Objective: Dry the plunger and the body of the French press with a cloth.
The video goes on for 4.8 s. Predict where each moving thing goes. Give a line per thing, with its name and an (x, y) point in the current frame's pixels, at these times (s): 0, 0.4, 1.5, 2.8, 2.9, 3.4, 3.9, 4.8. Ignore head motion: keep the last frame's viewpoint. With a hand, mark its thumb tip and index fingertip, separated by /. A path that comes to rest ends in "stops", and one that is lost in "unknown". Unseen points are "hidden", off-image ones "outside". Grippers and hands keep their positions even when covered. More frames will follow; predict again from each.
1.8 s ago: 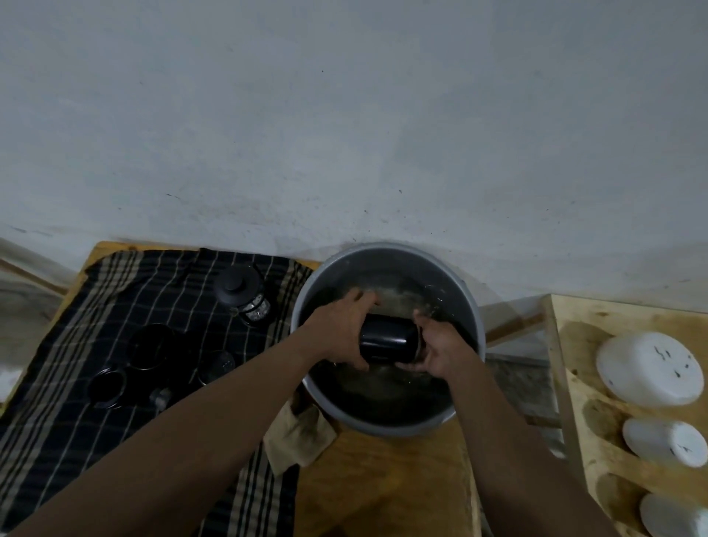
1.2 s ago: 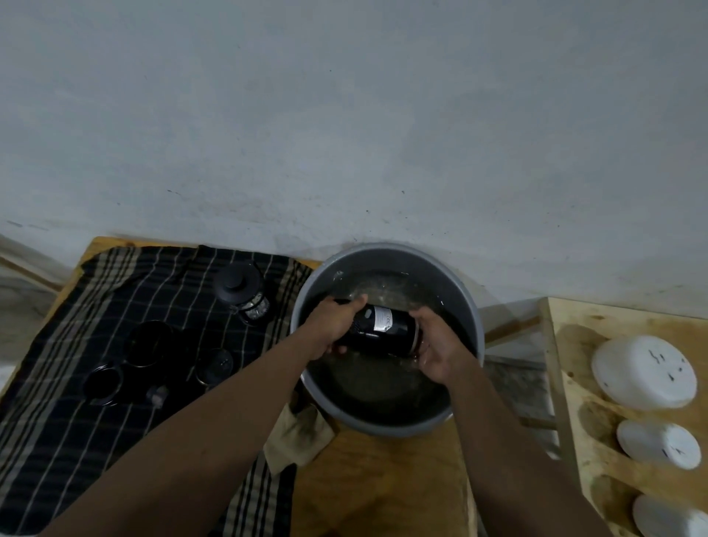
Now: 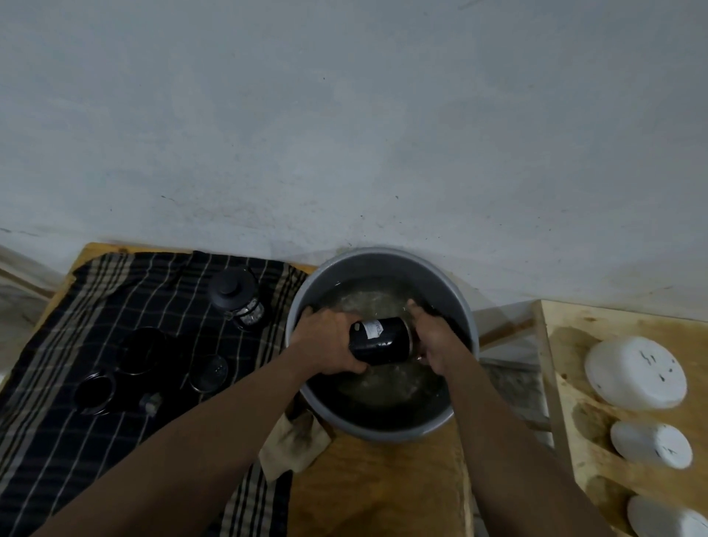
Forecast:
black French press body with clear rim: (376, 340) (374, 339) (377, 347) (388, 326) (385, 333) (377, 340) (377, 344) (350, 290)
left hand: (368, 368)/(363, 322) (367, 368)/(364, 314) (368, 374)/(364, 326) (399, 355)/(386, 306) (406, 340)/(386, 324) (388, 301)/(367, 345) (395, 317)/(374, 327) (350, 320)/(340, 249)
right hand: (408, 299)/(404, 318) (412, 302)/(409, 319) (404, 315)/(396, 330) (434, 289)/(403, 295) (416, 295)/(395, 307) (398, 316)/(385, 335) (402, 314)/(386, 324) (345, 312)/(367, 249)

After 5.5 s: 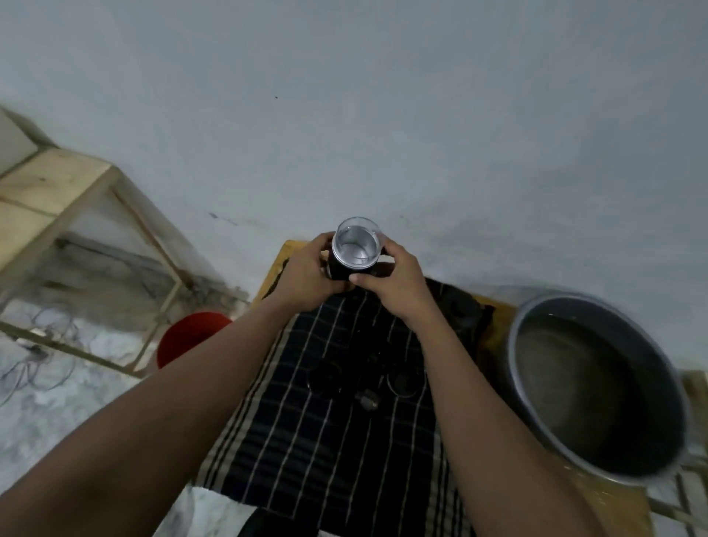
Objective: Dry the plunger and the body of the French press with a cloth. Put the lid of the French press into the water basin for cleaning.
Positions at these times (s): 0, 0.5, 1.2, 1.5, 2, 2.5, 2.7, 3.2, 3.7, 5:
black French press body with clear rim: (356, 252) (329, 284) stops
small dark gray round plunger piece: (368, 400) (368, 400) (368, 400) (368, 400) (370, 400) (414, 398) (472, 381) (559, 362) (554, 384) (555, 391)
left hand: (352, 287)/(343, 241) (329, 307)/(321, 267) (324, 309)/(302, 273) (345, 352)/(333, 339) (347, 400)/(346, 389) (395, 403)/(401, 382) (471, 389)/(471, 357) (567, 353)/(547, 325) (560, 384)/(547, 371) (555, 370)/(544, 379)
right hand: (349, 280)/(366, 237) (344, 306)/(343, 272) (358, 305)/(360, 277) (408, 342)/(403, 334) (365, 416)/(370, 387) (421, 415)/(429, 372) (479, 402)/(496, 362) (585, 379)/(586, 372) (574, 384)/(566, 384) (555, 376)/(547, 372)

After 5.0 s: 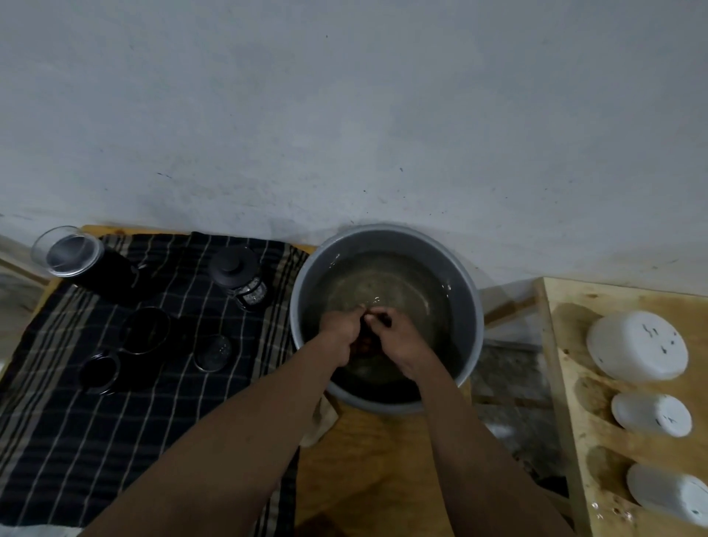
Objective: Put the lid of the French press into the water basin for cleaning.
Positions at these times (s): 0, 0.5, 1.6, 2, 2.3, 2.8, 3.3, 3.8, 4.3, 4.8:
small dark gray round plunger piece: (370, 329) (375, 333) (380, 328) (376, 324) (371, 325) (371, 319) (379, 325) (374, 319) (374, 317) (380, 315)
left hand: (368, 307)/(365, 318) (375, 313)/(371, 321) (384, 306)/(372, 315) (378, 306)/(377, 312) (370, 306)/(372, 314) (383, 332)/(378, 310) (380, 334)/(386, 311) (381, 329)/(374, 303) (384, 326)/(381, 306) (383, 320)/(382, 305)
right hand: (367, 314)/(364, 311) (380, 316)/(372, 320) (381, 317)/(383, 304) (385, 317)/(377, 317) (382, 319)/(374, 323) (378, 309)/(378, 322) (396, 309)/(390, 330) (389, 314)/(383, 323) (386, 318)/(382, 318) (395, 302)/(387, 318)

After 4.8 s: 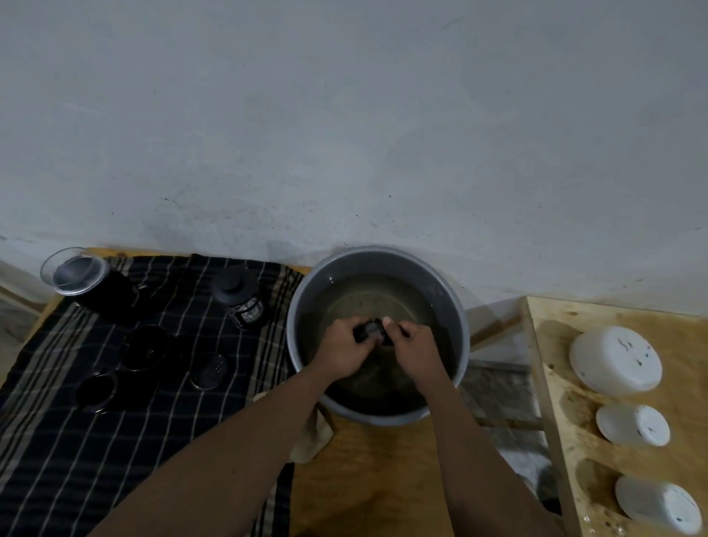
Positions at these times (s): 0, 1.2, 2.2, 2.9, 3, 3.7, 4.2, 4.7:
left hand: (376, 335)/(374, 322) (365, 317)/(368, 315) (375, 318)/(376, 330) (376, 323)/(378, 310) (377, 324)/(376, 311) (364, 359)/(376, 329) stops
right hand: (387, 318)/(380, 334) (377, 318)/(368, 325) (386, 320)/(378, 321) (399, 316)/(386, 325) (403, 315)/(391, 324) (391, 339)/(385, 340) (374, 336)/(381, 334) (377, 336)/(373, 329)

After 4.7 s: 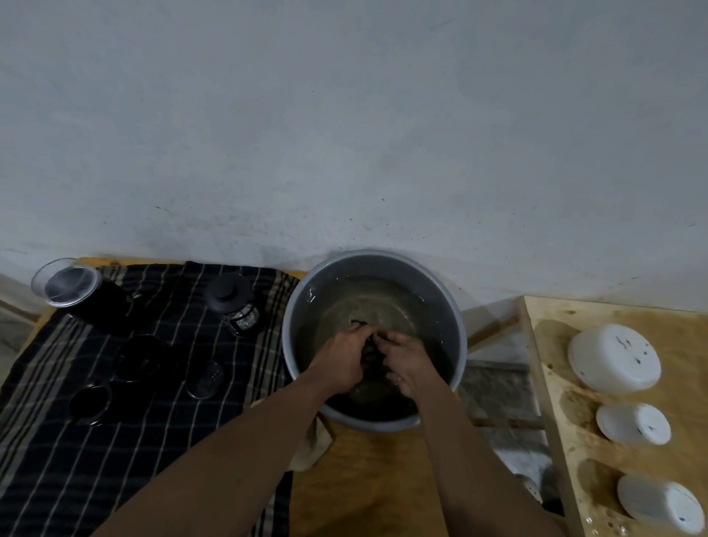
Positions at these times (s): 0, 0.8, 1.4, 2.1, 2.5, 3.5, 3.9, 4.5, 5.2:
small dark gray round plunger piece: (371, 349) (377, 348) (366, 332) (371, 329) (369, 325) (156, 381) (158, 423) stops
black cup-shaped French press lid: (142, 360) (142, 360) (142, 360) (142, 360) (142, 360) (142, 360) (142, 360) (142, 360) (122, 336)
left hand: (364, 361)/(380, 327) (369, 350)/(377, 344) (364, 344)/(361, 323) (374, 335)/(369, 314) (373, 336)/(367, 315) (136, 394)/(143, 387) (137, 427)/(149, 428) (94, 410)/(90, 402) (130, 355)/(117, 310)
right hand: (374, 340)/(370, 333) (376, 340)/(376, 338) (386, 329)/(383, 321) (389, 321)/(373, 329) (394, 307)/(373, 321) (160, 366)/(148, 357) (174, 412)/(173, 406) (171, 376)/(175, 363) (117, 316)/(168, 300)

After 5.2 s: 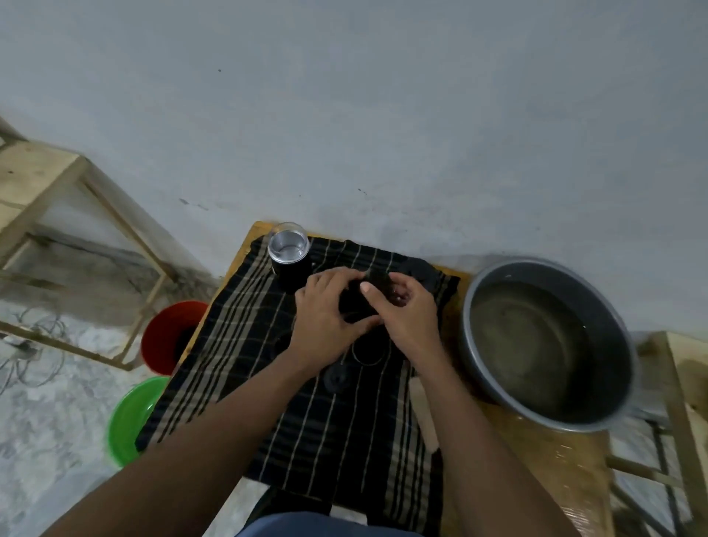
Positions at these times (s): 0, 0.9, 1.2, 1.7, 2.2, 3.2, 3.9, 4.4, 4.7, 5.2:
black cup-shaped French press lid: (363, 297) (526, 335) (520, 335) (537, 342) (533, 336) (527, 345) (525, 347) (526, 348) (531, 347) (520, 353)
left hand: (381, 315)/(361, 275) (509, 349)/(522, 311) (502, 348)/(514, 313) (525, 364)/(531, 326) (539, 352)/(525, 316) (511, 357)/(521, 320) (513, 363)/(520, 323) (528, 365)/(530, 329) (523, 364)/(520, 324) (512, 366)/(505, 341)
right hand: (368, 280)/(387, 273) (579, 339)/(562, 344) (560, 324)/(549, 330) (537, 316)/(522, 328) (558, 315)/(539, 325) (534, 312)/(512, 326) (539, 317)/(519, 334) (532, 327)/(515, 335) (539, 322)/(527, 330) (529, 331)/(515, 342)

